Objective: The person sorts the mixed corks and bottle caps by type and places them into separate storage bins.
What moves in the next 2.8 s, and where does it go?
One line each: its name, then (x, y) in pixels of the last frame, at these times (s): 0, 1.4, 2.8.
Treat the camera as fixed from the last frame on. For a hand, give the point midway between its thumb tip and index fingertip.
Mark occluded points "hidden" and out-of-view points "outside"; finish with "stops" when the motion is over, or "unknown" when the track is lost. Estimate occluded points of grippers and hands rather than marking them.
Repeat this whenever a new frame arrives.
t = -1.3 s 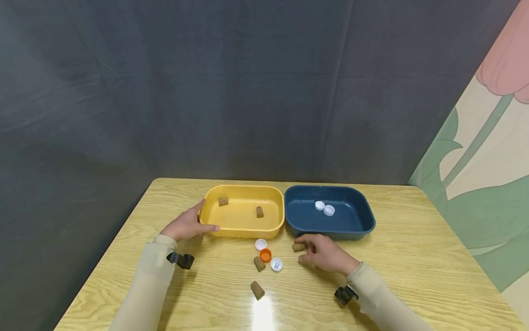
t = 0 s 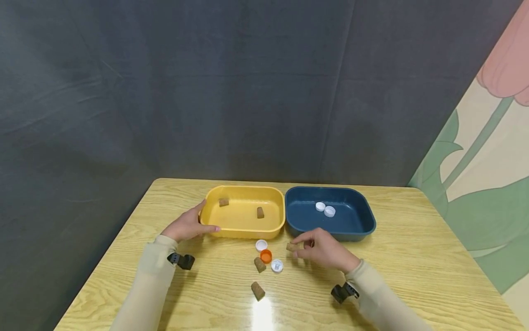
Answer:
brown cork: (293, 247) (256, 207) (247, 226)
right hand: (297, 251) (261, 211) (258, 209)

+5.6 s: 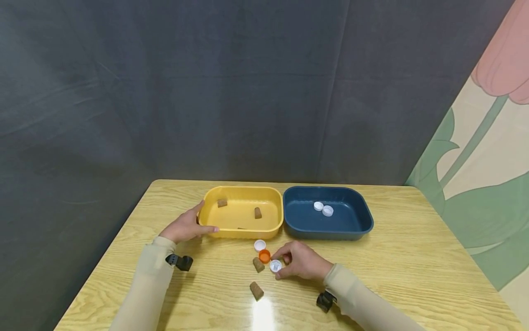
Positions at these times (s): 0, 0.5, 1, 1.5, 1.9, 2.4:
white bottle cap with printed code: (275, 266) (277, 265) (286, 251) (301, 223) (307, 208) (315, 196)
right hand: (279, 271) (280, 271) (289, 255) (304, 227) (311, 213) (317, 199)

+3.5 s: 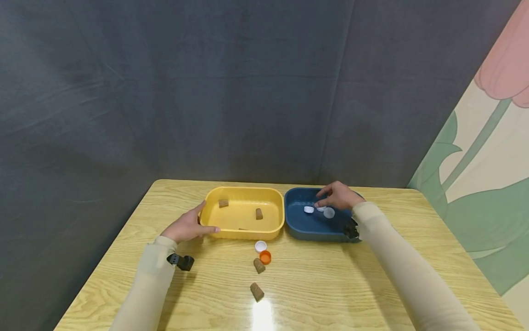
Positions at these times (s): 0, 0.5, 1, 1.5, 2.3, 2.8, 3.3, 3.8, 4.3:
brown cork: (257, 292) (257, 292) (257, 292) (257, 292) (257, 292) (257, 292) (257, 292) (258, 291) (263, 270)
right hand: (321, 201) (319, 201) (309, 211) (294, 231) (266, 288) (261, 293) (261, 294) (262, 292) (267, 272)

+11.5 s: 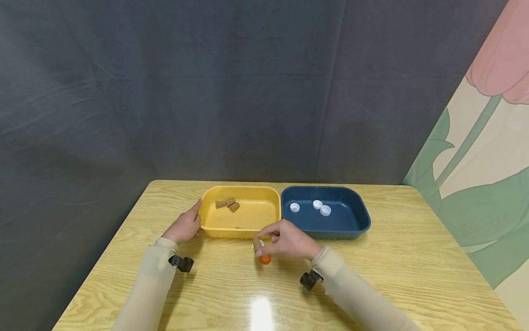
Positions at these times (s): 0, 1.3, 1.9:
brown cork: (257, 246) (254, 204) (247, 194)
right hand: (261, 247) (256, 207) (251, 198)

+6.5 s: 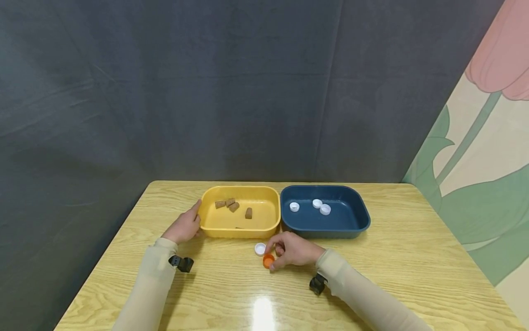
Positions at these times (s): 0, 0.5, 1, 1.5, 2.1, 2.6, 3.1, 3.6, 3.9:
orange bottle cap: (269, 261) (268, 261) (268, 261) (270, 254) (289, 219) (305, 195) (308, 193) (311, 195) (312, 196)
right hand: (273, 263) (271, 264) (271, 265) (273, 258) (292, 221) (308, 199) (313, 195) (314, 197) (316, 198)

